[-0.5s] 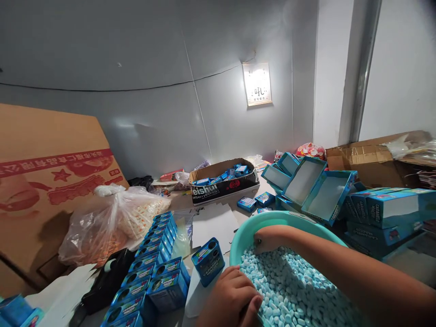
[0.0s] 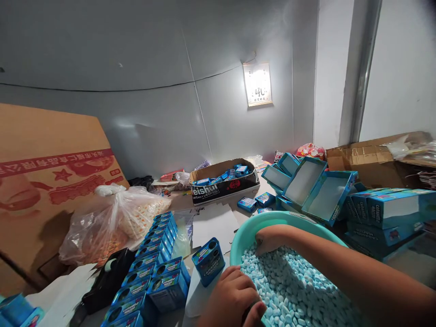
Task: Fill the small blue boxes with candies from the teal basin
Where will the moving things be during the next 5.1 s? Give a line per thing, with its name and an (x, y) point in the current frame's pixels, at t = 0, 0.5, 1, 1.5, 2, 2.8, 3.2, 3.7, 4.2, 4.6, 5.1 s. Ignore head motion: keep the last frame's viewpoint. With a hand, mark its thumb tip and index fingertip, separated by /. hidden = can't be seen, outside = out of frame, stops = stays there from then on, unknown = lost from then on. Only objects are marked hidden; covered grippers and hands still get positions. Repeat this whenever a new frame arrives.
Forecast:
left hand: (262, 308)/(260, 312) (263, 307)/(257, 310) (264, 305)/(256, 309) (262, 307)/(255, 309) (263, 307)/(258, 311) (262, 305)/(257, 308) (225, 276)/(231, 268) (190, 255)/(193, 249) (197, 254)/(199, 249) (201, 257)/(204, 255) (209, 259)/(211, 260)
right hand: (259, 258)/(261, 251) (266, 261)/(262, 253) (270, 261)/(264, 256) (271, 261)/(264, 257) (270, 262)/(265, 259) (271, 260)/(268, 259) (274, 254)/(273, 259) (266, 246)/(264, 251) (243, 231)/(243, 231) (214, 238)/(217, 242) (217, 240)/(215, 238)

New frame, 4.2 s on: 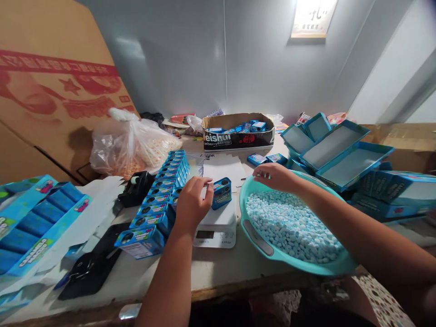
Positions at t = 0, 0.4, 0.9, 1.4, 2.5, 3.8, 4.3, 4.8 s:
small blue candy box: (221, 193) (221, 193) (221, 193) (224, 192) (224, 191) (232, 191) (228, 194) (232, 196)
left hand: (211, 185)/(213, 182) (215, 187)/(216, 187) (221, 191)/(222, 193) (223, 191)/(224, 190) (224, 191)/(223, 196) (221, 186)/(218, 185) (219, 191)/(217, 179) (208, 190)/(213, 181)
right hand: (254, 178)/(253, 179) (226, 178)/(228, 181) (229, 180)/(226, 178) (230, 186)/(226, 178) (222, 196)/(220, 192) (255, 207)/(250, 204) unknown

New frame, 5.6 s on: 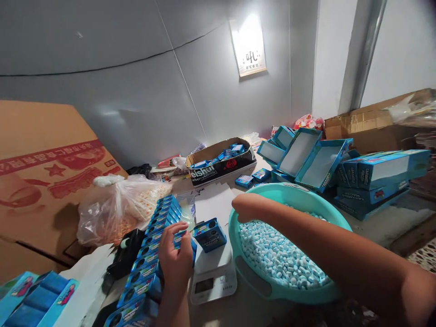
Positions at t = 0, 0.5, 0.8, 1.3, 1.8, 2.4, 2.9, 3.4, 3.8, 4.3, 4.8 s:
left hand: (185, 231)/(187, 229) (193, 233)/(198, 228) (199, 233)/(204, 227) (205, 230)/(207, 225) (206, 229)/(208, 226) (204, 230)/(206, 225) (193, 227)/(187, 220) (194, 227)/(192, 223) (193, 227)/(192, 223) (200, 228)/(200, 223) (207, 228)/(206, 223)
right hand: (244, 218)/(240, 213) (223, 216)/(218, 215) (217, 223)/(213, 223) (213, 225)/(208, 224) (214, 225)/(207, 225) (212, 219)/(209, 218) (239, 229)/(243, 222) unknown

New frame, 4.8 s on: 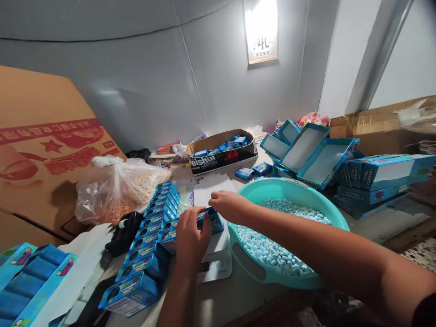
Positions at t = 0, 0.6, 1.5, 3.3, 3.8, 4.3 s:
left hand: (206, 214)/(206, 209) (208, 215)/(208, 208) (202, 214)/(203, 210) (212, 216)/(211, 202) (219, 217)/(215, 203) (223, 218)/(219, 217)

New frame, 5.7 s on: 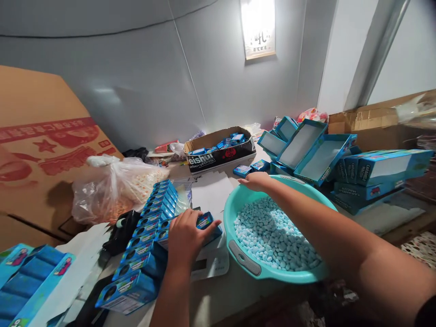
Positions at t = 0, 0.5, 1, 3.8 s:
small blue candy box: (206, 226) (181, 237) (180, 232) hidden
left hand: (217, 221)/(203, 216) (190, 230)/(184, 226) (187, 237)/(185, 232) unknown
right hand: (237, 180)/(248, 187) (237, 180)/(248, 187) (238, 179)/(248, 186) (232, 173)/(233, 152)

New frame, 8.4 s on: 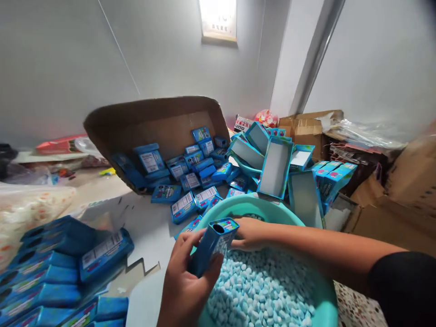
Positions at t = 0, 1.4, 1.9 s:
small blue candy box: (213, 246) (214, 244) (222, 239)
left hand: (218, 251)/(207, 233) (219, 252)/(206, 224) (224, 248)/(220, 218)
right hand: (224, 248)/(222, 237) (235, 243)/(233, 233) (218, 251)/(211, 257)

